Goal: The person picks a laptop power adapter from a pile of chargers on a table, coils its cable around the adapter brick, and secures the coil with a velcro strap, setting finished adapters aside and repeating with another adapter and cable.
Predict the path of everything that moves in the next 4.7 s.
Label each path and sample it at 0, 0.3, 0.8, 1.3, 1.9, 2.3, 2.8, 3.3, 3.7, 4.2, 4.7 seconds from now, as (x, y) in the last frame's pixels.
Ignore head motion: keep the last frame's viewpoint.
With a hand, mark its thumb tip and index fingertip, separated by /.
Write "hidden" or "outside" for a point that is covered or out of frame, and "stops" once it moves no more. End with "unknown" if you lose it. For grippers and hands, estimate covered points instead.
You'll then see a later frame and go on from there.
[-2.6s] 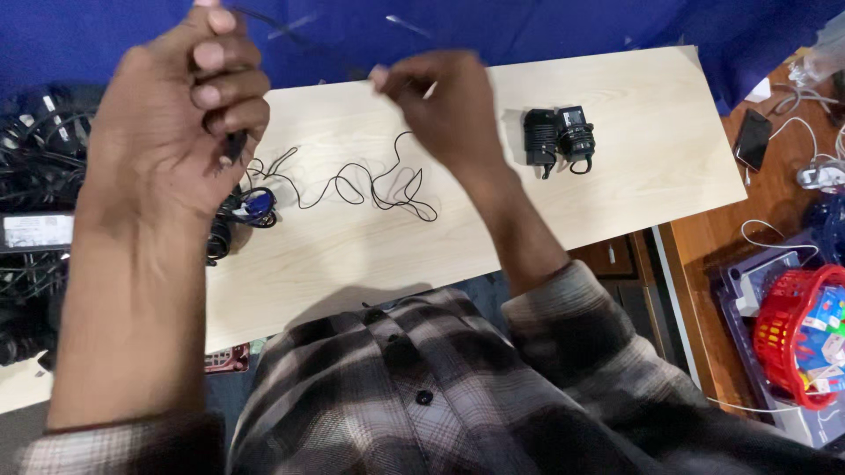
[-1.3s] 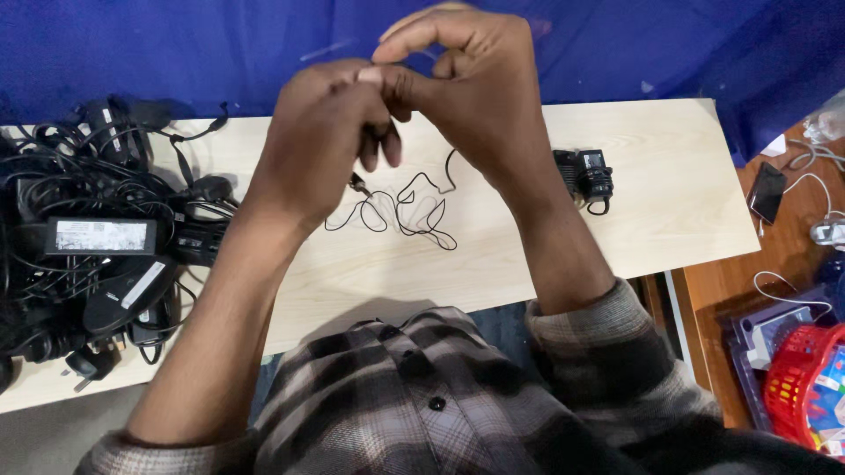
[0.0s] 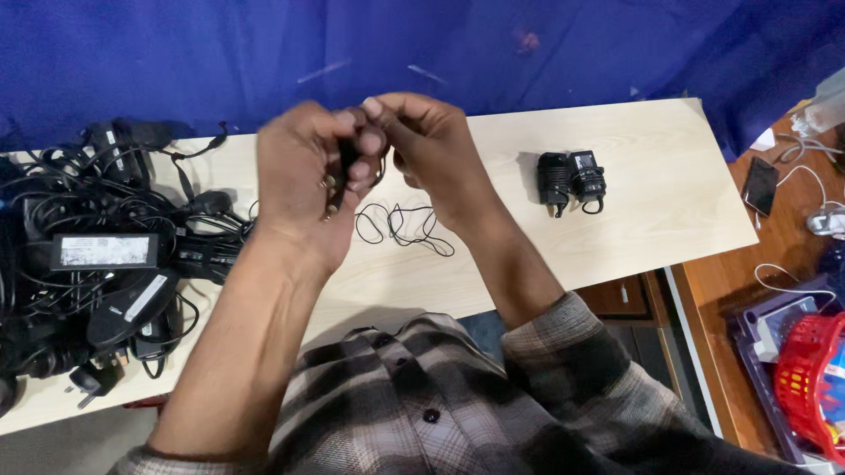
thin black audio cable: (349, 153) (310, 131) (343, 124) (376, 170) (306, 121) (379, 207) (326, 130) (353, 152) (383, 143) (304, 113) (373, 139)
left hand: (335, 123)/(339, 128) (325, 106)/(329, 92) (342, 153)/(357, 148) (386, 132)/(404, 150) (325, 139)/(328, 115) (381, 127)/(392, 161) (307, 91)/(323, 99) (342, 161)/(337, 139) (387, 141)/(390, 172) (325, 137)/(324, 102) (380, 178)/(369, 169)
right hand: (368, 109)/(356, 125) (349, 163)/(354, 185) (369, 165)/(374, 172) (395, 100)/(394, 130) (350, 172)/(352, 194) (392, 104)/(390, 123) (360, 139)/(341, 159) (357, 160)/(363, 168) (389, 123)/(395, 127) (348, 159)/(333, 174) (384, 139)/(388, 142)

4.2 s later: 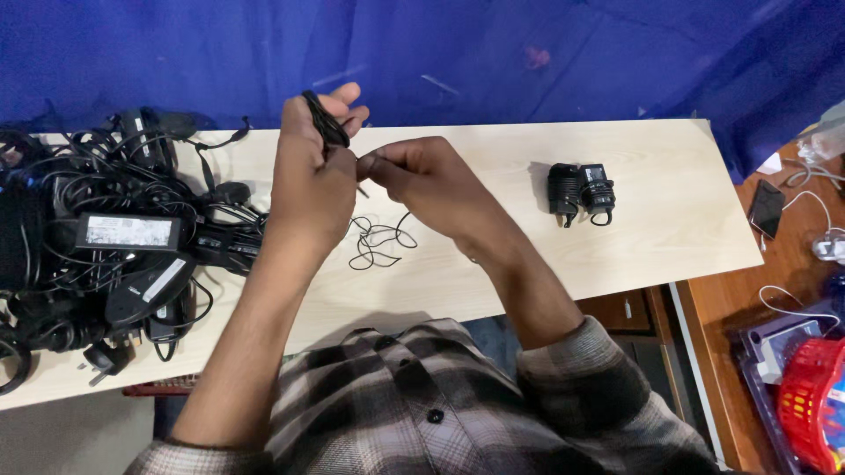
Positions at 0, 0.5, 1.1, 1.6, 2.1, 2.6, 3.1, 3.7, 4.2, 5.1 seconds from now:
thin black audio cable: (325, 121) (390, 147) (328, 111) (380, 145) (388, 191) (357, 147) (313, 129) (376, 158) (347, 129) (397, 178)
left hand: (344, 144)/(345, 111) (396, 185)/(385, 177) (332, 99)/(348, 97) (385, 180)/(377, 157) (398, 147)/(408, 180) (323, 101)/(340, 138) (335, 142)/(325, 101) (397, 171)/(383, 178) (371, 136)/(381, 128) (382, 121)/(404, 168)
right hand: (365, 166)/(349, 180) (401, 148)/(404, 150) (374, 159)/(357, 172) (393, 168)/(394, 170) (417, 135)/(413, 144) (391, 139)/(386, 163) (378, 195)/(381, 205) (419, 158)/(445, 189) (390, 135)/(377, 162) (413, 120)/(405, 140)

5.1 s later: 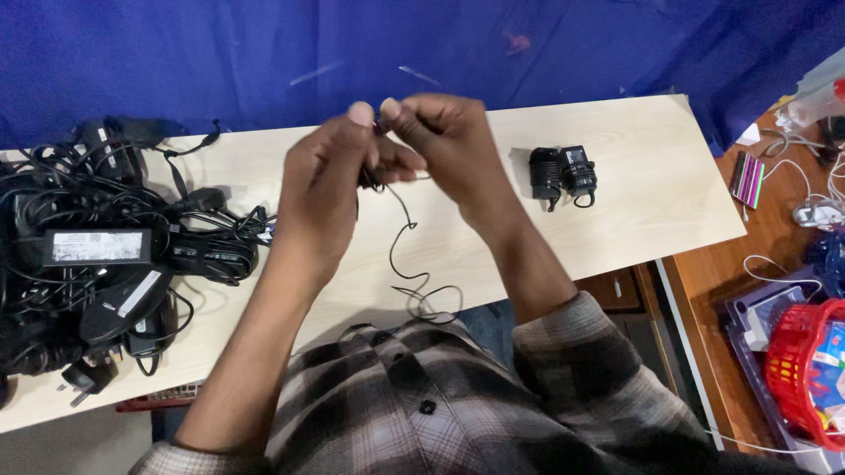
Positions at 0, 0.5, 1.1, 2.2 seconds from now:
thin black audio cable: (370, 172) (280, 130) (354, 174) (390, 176)
left hand: (349, 113)/(376, 161) (301, 129)/(302, 133) (345, 110)/(362, 167) (387, 141)/(397, 181)
right hand: (384, 112)/(377, 133) (342, 190)/(335, 194) (390, 118)/(374, 133) (402, 126)/(405, 131)

